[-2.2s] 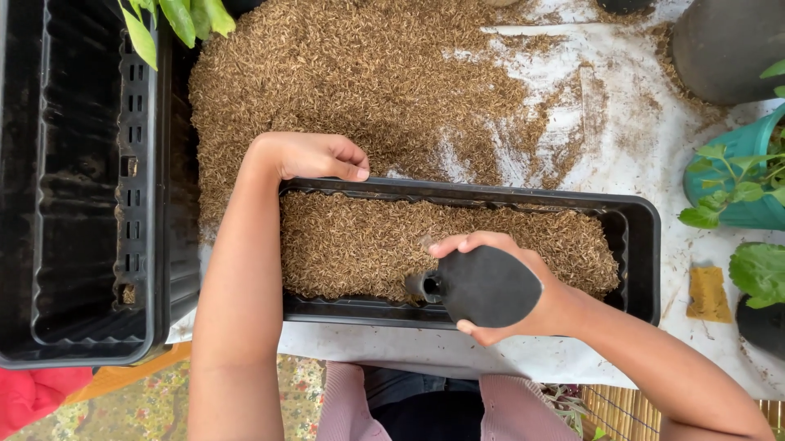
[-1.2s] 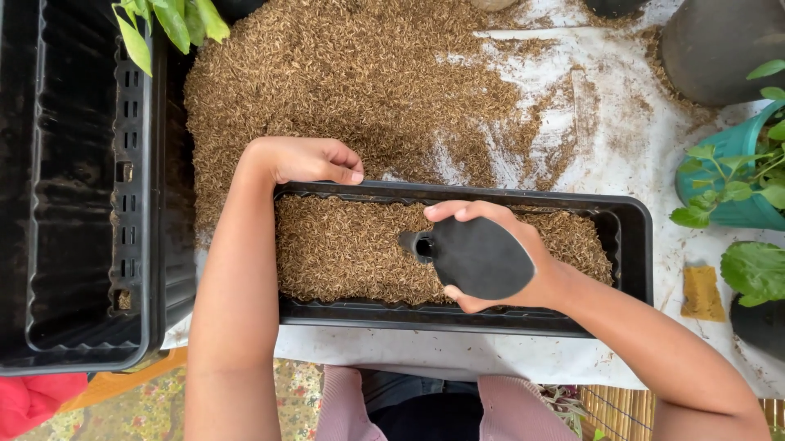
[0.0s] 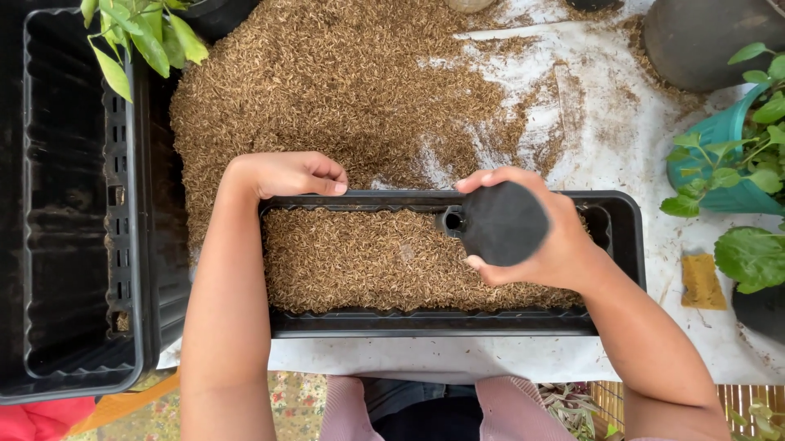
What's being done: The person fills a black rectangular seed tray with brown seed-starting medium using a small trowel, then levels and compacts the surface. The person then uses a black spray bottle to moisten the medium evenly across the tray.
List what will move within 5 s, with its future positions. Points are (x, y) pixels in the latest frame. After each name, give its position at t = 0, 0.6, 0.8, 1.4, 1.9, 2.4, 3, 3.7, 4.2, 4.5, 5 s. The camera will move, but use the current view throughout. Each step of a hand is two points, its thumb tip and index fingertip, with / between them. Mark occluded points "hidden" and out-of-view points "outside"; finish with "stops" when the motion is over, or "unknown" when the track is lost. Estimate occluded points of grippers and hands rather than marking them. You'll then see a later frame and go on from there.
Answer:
small black garden trowel: (495, 224) (522, 228) (555, 229) (550, 240) (499, 254) (504, 303) (534, 285) (553, 319) (562, 301) (540, 266) (557, 240)
right hand: (466, 258)/(482, 183) (498, 263)/(512, 191) (522, 266)/(546, 190) (518, 277)/(541, 205) (467, 296)/(484, 221) (477, 342)/(482, 265) (503, 320)/(517, 244) (531, 355)/(535, 279) (538, 333)/(551, 262) (507, 300)/(528, 233) (514, 269)/(551, 208)

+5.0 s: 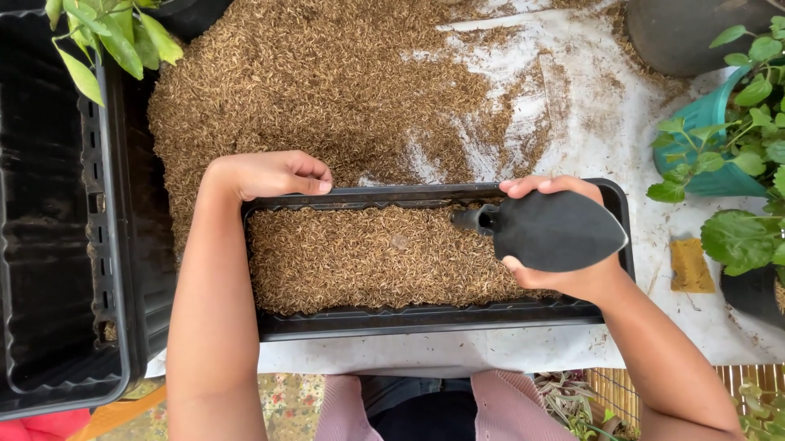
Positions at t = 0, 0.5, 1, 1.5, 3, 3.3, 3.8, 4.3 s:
small black garden trowel: (543, 229) (565, 228) (594, 237) (637, 238) (678, 264) (680, 290) (663, 315) (686, 293)
right hand: (502, 259)/(537, 196) (531, 257)/(566, 194) (558, 259)/(601, 200) (593, 253)/(658, 201) (626, 275)/(700, 231) (626, 305)/(698, 254) (617, 331)/(670, 281) (636, 307)/(707, 261)

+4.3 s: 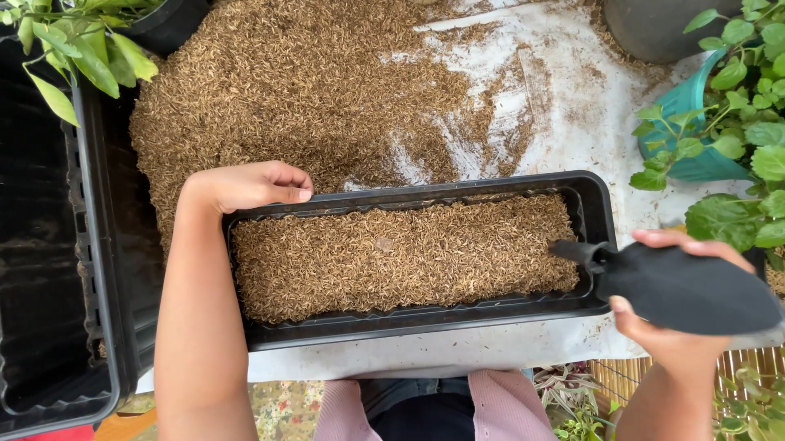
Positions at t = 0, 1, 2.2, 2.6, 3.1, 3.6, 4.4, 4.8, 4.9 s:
small black garden trowel: (667, 283) (637, 255) (583, 270) (585, 273) (547, 301) (584, 291) (627, 290) (601, 301) (594, 292)
right hand: (620, 299)/(686, 249) (587, 269)/(657, 221) (539, 289)/(602, 235) (542, 295)/(602, 238) (519, 335)/(541, 263) (552, 320)/(578, 251) (585, 315)/(624, 250) (569, 332)/(596, 262) (560, 321)/(592, 254)

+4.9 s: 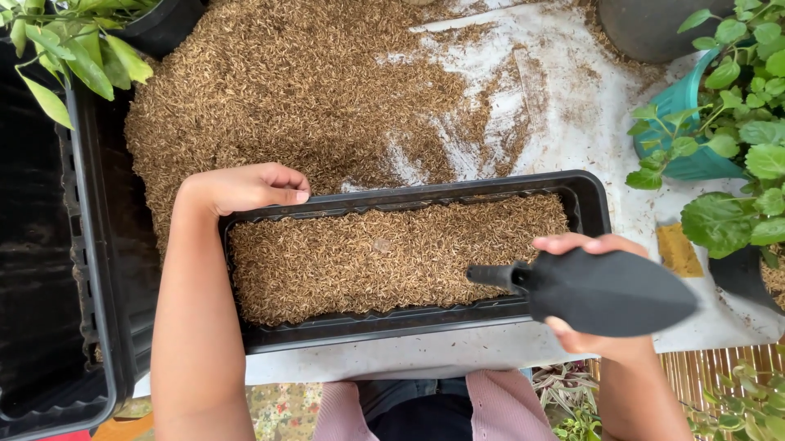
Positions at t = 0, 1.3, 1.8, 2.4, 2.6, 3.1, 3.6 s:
small black garden trowel: (590, 290) (536, 287) (549, 313) (574, 289) (568, 272) (564, 237) (569, 243)
right hand: (556, 320)/(588, 253) (493, 317)/(534, 251) (527, 343)/(540, 272) (541, 314)/(569, 250) (532, 298)/(567, 237) (526, 260)/(572, 205) (528, 265)/(580, 209)

